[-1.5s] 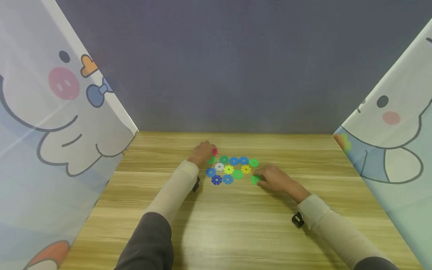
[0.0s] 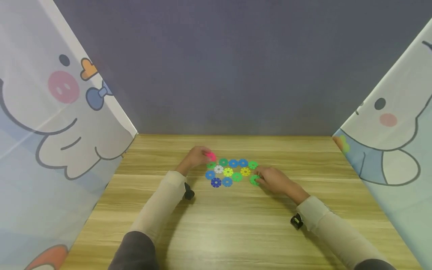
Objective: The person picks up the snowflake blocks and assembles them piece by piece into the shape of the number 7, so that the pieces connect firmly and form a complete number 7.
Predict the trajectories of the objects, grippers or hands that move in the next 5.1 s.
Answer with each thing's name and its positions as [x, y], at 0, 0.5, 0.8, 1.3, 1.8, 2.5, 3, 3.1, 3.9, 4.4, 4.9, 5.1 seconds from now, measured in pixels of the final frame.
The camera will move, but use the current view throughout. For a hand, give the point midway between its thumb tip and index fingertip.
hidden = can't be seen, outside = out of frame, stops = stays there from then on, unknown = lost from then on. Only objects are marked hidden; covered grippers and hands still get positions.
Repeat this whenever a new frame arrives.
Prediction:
pink snowflake block: [211, 157] [216, 161] [222, 166] [226, 168] [228, 170] [229, 173] [228, 171] [227, 169] [224, 167] stops
light green snowflake block: [254, 180] [249, 174] [245, 171] [241, 171] [238, 171] [237, 172] [235, 170] [235, 169] [233, 166] stops
left hand: [211, 158] [216, 163] [222, 167] [227, 170] [227, 172] [228, 175] [228, 172] [228, 171] [224, 169] stops
right hand: [256, 180] [251, 175] [248, 172] [243, 171] [240, 173] [238, 175] [237, 174] [237, 172] [247, 161] [253, 163] stops

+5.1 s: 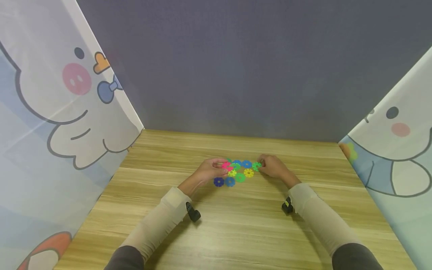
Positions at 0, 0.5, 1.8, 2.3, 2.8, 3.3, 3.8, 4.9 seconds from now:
light green snowflake block: [257, 166] [259, 165] [248, 166] [246, 166] [246, 166] [245, 167] [244, 167] [241, 166]
right hand: [260, 167] [262, 166] [251, 166] [248, 166] [249, 165] [247, 165] [246, 167] [249, 162]

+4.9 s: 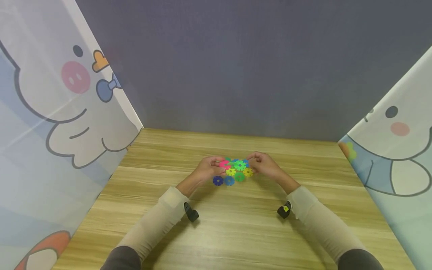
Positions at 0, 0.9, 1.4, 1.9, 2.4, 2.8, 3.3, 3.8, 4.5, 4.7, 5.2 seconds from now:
right hand: [248, 162] [248, 172] [249, 177] [248, 173] [251, 172] [253, 170] [251, 169] [249, 171] [246, 173] [247, 175] [247, 170]

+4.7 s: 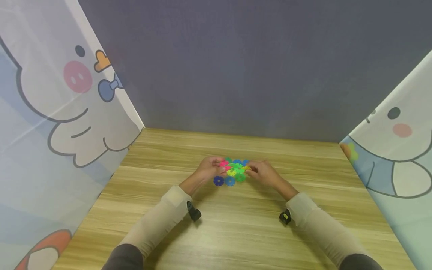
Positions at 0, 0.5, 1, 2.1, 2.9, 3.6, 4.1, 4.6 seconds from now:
light green snowflake block: [240, 178] [240, 178] [240, 178] [240, 178] [246, 172] [250, 165] stops
right hand: [247, 175] [247, 170] [251, 171] [240, 179] [248, 171] [252, 163] stops

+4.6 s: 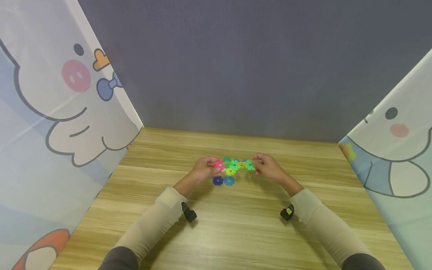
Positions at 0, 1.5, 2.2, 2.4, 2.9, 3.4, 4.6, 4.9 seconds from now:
pink snowflake block: [219, 165] [223, 173] [226, 190] [225, 192] [224, 197] [223, 197] stops
light green snowflake block: [227, 164] [230, 170] [230, 184] [229, 186] [228, 190] [225, 189] [222, 189] [222, 190]
light green snowflake block: [234, 165] [237, 168] [237, 179] [235, 180] [232, 183] [228, 182] [223, 181] [223, 181]
golden yellow snowflake block: [242, 164] [244, 164] [241, 173] [240, 174] [236, 177] [232, 174] [224, 173] [224, 173]
light green snowflake block: [250, 165] [250, 164] [246, 169] [244, 171] [241, 172] [234, 170] [227, 169] [227, 168]
left hand: [220, 168] [222, 173] [230, 171] [235, 172] [237, 172] [232, 170] [225, 169] [225, 170]
right hand: [252, 163] [251, 161] [245, 165] [243, 166] [238, 168] [242, 163] [248, 165] [249, 164]

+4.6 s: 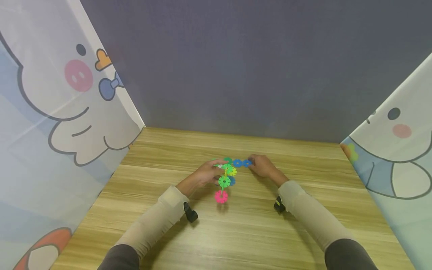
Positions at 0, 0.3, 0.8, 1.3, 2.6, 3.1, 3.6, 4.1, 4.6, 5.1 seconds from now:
pink snowflake block: [221, 197] [221, 197] [221, 196] [223, 196] [225, 196] [227, 198] [225, 198] [223, 197] [216, 195] [212, 195]
light green snowflake block: [223, 189] [223, 190] [223, 189] [225, 189] [226, 188] [228, 190] [227, 190] [224, 190] [217, 187] [213, 188]
light green snowflake block: [224, 181] [224, 181] [224, 181] [225, 181] [227, 180] [229, 182] [227, 182] [225, 181] [218, 180] [214, 180]
golden yellow snowflake block: [225, 173] [225, 173] [226, 173] [227, 172] [229, 172] [230, 174] [228, 174] [227, 173] [220, 172] [216, 171]
light green snowflake block: [228, 169] [228, 168] [228, 169] [229, 168] [230, 167] [231, 169] [229, 168] [226, 166] [219, 164] [216, 165]
blue snowflake block: [247, 163] [248, 163] [248, 163] [246, 164] [241, 167] [239, 168] [236, 169] [235, 169] [228, 168] [224, 168]
left hand: [226, 169] [226, 170] [226, 169] [227, 169] [229, 168] [230, 170] [228, 169] [227, 169] [220, 168] [216, 169]
right hand: [249, 165] [250, 165] [250, 165] [247, 169] [241, 173] [240, 175] [237, 174] [239, 174] stops

